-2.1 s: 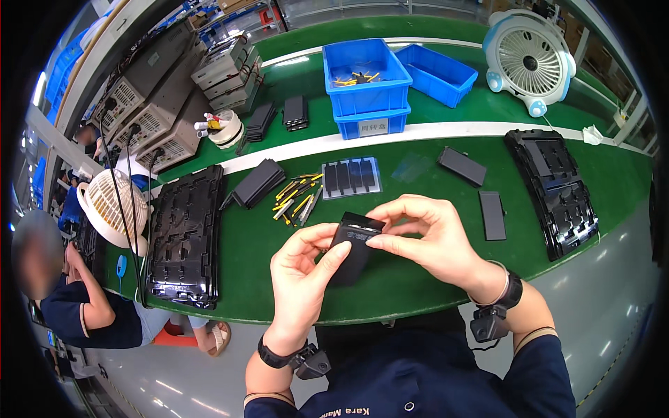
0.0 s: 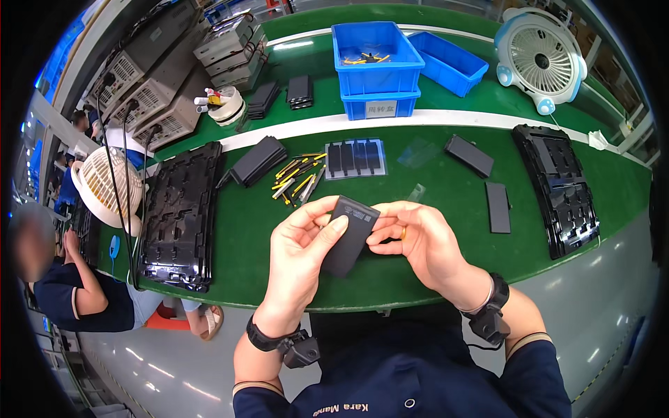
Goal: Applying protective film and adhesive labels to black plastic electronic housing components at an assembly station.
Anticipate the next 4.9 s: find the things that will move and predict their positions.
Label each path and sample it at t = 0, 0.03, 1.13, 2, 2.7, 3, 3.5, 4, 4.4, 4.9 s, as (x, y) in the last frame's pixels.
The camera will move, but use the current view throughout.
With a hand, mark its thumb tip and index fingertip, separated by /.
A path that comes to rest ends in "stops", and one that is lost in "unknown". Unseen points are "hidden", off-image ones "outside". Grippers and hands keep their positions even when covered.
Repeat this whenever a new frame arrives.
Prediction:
flat black rectangular battery: (346, 236) (347, 236) (334, 249) (334, 256) (333, 260) (341, 261) (345, 245) (340, 244) (342, 243) (347, 238)
left hand: (343, 222)/(341, 199) (344, 222)/(341, 199) (333, 227)/(334, 205) (334, 234)/(341, 215) (335, 236)/(340, 217) (336, 239)/(337, 215) (338, 233)/(336, 208) (326, 223)/(335, 203) (330, 222)/(338, 202) (348, 232)/(342, 204)
right hand: (398, 203)/(376, 212) (404, 197)/(377, 210) (389, 237)/(373, 222) (392, 236)/(380, 223) (390, 247)/(382, 234) (395, 247)/(383, 241) (367, 234)/(362, 228) (366, 236)/(358, 210) (369, 220)/(353, 205) (375, 221)/(359, 202)

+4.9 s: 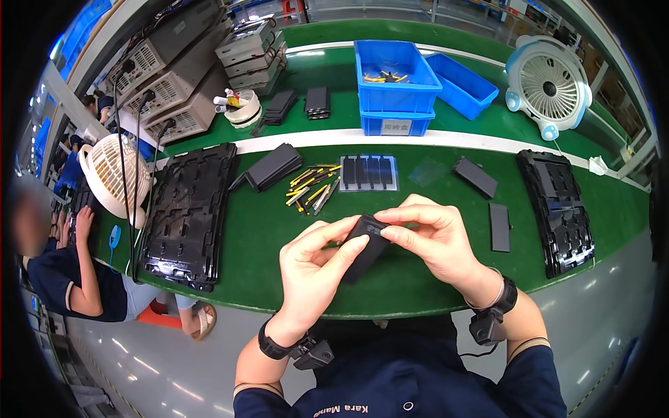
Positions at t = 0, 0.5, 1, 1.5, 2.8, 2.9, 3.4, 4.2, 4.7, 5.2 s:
flat black rectangular battery: (362, 249) (363, 223) (360, 224) (366, 222) (367, 225) (366, 226) (364, 231) (362, 233) (365, 226) (369, 230)
left hand: (362, 242)/(358, 215) (356, 239)/(354, 216) (354, 200)/(354, 190) (360, 211)/(358, 190) (362, 215)/(359, 192) (361, 215)/(359, 192) (362, 217)/(361, 194) (362, 217)/(361, 195) (364, 216)/(361, 193) (368, 224)/(366, 200)
right hand: (389, 234)/(376, 215) (374, 249)/(356, 222) (375, 208)/(364, 197) (380, 204)/(373, 194) (383, 198)/(374, 201) (386, 197)/(374, 203) (389, 211)/(379, 207) (395, 216)/(379, 210) (382, 216)/(373, 197) (375, 206)/(375, 203)

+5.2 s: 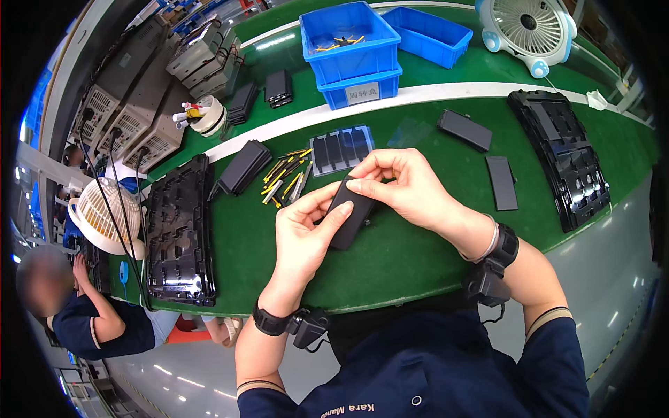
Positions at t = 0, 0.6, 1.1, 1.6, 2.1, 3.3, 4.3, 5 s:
flat black rectangular battery: (351, 213) (339, 206) (337, 203) (350, 213) (349, 214) (334, 204) (349, 182) (353, 182)
left hand: (349, 207)/(343, 181) (337, 199)/(328, 175) (335, 199)/(325, 173) (348, 208)/(337, 177) (349, 209)/(338, 180) (332, 198)/(319, 172) (349, 198)/(346, 185) (352, 199)/(351, 185)
right hand: (352, 187)/(352, 182) (364, 185)/(356, 180) (360, 183)/(355, 179) (356, 180)/(350, 180) (363, 182)/(351, 175) (360, 180)/(350, 176) (365, 172)/(359, 150) (365, 174)/(360, 147)

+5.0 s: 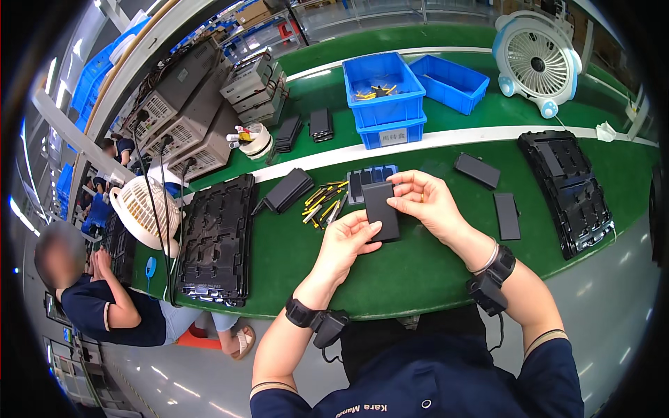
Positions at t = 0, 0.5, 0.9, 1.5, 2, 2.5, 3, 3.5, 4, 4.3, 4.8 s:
flat black rectangular battery: (380, 211) (381, 204) (501, 206) (512, 218) (509, 212) stops
flat black rectangular battery: (478, 170) (478, 170) (478, 170) (478, 170) (478, 170) (478, 170) (475, 169) (444, 170) (353, 239) (357, 245) (363, 242)
clear plastic backing strip: hidden hidden (419, 220) (419, 220) (424, 217) (438, 191) stops
left hand: (378, 225)/(379, 214) (375, 220)/(375, 209) (372, 231)/(377, 222) (373, 238)/(379, 231) (413, 288)/(421, 252) (414, 251)/(415, 209) (382, 274)/(383, 243) (371, 248)/(360, 205) (355, 231)/(354, 215) (355, 232)/(354, 227) (360, 236)/(359, 232)
right hand: (391, 205)/(388, 182) (393, 211)/(394, 205) (507, 216)/(510, 212) (519, 225)/(523, 216) (495, 253)/(524, 231) (503, 231)/(523, 213) (479, 182)/(491, 157) (460, 184)/(473, 171) (369, 228)/(365, 220) (370, 235)/(365, 226) (370, 240)/(364, 230)

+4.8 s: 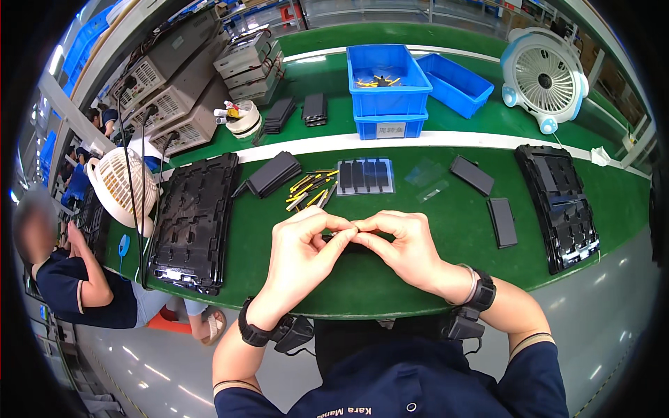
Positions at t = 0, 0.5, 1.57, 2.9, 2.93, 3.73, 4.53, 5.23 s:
flat black rectangular battery: (351, 238) (346, 239) (354, 254) (352, 262) (350, 262) (349, 252) (336, 243) (336, 243)
left hand: (349, 231)/(348, 227) (336, 215)/(338, 208) (352, 247)/(355, 220) (349, 254)/(350, 226) (348, 254)/(348, 226) (342, 242)/(332, 214) (300, 224)/(299, 209) (321, 180)/(320, 173)
right hand: (359, 236)/(353, 225) (360, 224)/(359, 215) (381, 242)/(369, 230) (370, 240)/(357, 234) (370, 240)/(357, 234) (369, 202)/(356, 209) (384, 195)/(374, 180) (383, 194)/(377, 187)

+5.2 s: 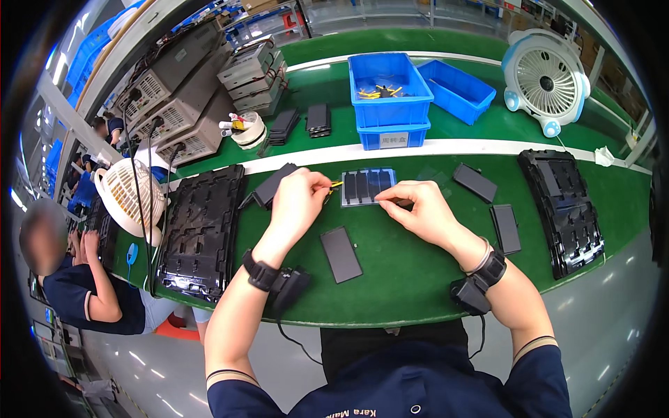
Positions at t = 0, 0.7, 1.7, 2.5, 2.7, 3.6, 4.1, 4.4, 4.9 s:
flat black rectangular battery: (341, 254) (341, 254) (341, 254) (341, 254) (345, 244) (371, 245) stops
narrow black adhesive strip: (334, 186) (339, 185) (397, 189) (388, 192) (392, 210) (368, 221) (367, 226) (367, 217) (369, 224)
backing strip with yellow tab: (336, 184) (335, 178) (373, 134) hidden hidden hidden hidden hidden hidden
left hand: (325, 191)/(325, 184) (329, 177)/(329, 178) (361, 128)/(357, 129) (359, 266)/(317, 222) (346, 261)/(326, 228) (368, 250)/(358, 221) (370, 255)/(359, 223) (365, 249)/(351, 217) (360, 225)/(359, 224)
right hand: (386, 204)/(381, 197) (357, 202)/(352, 190) (405, 196)/(402, 191) (400, 202)/(395, 191) (396, 212)/(391, 204) (381, 223)/(377, 218) (380, 225)/(377, 224) (376, 233)/(374, 222) (372, 237)/(375, 232)

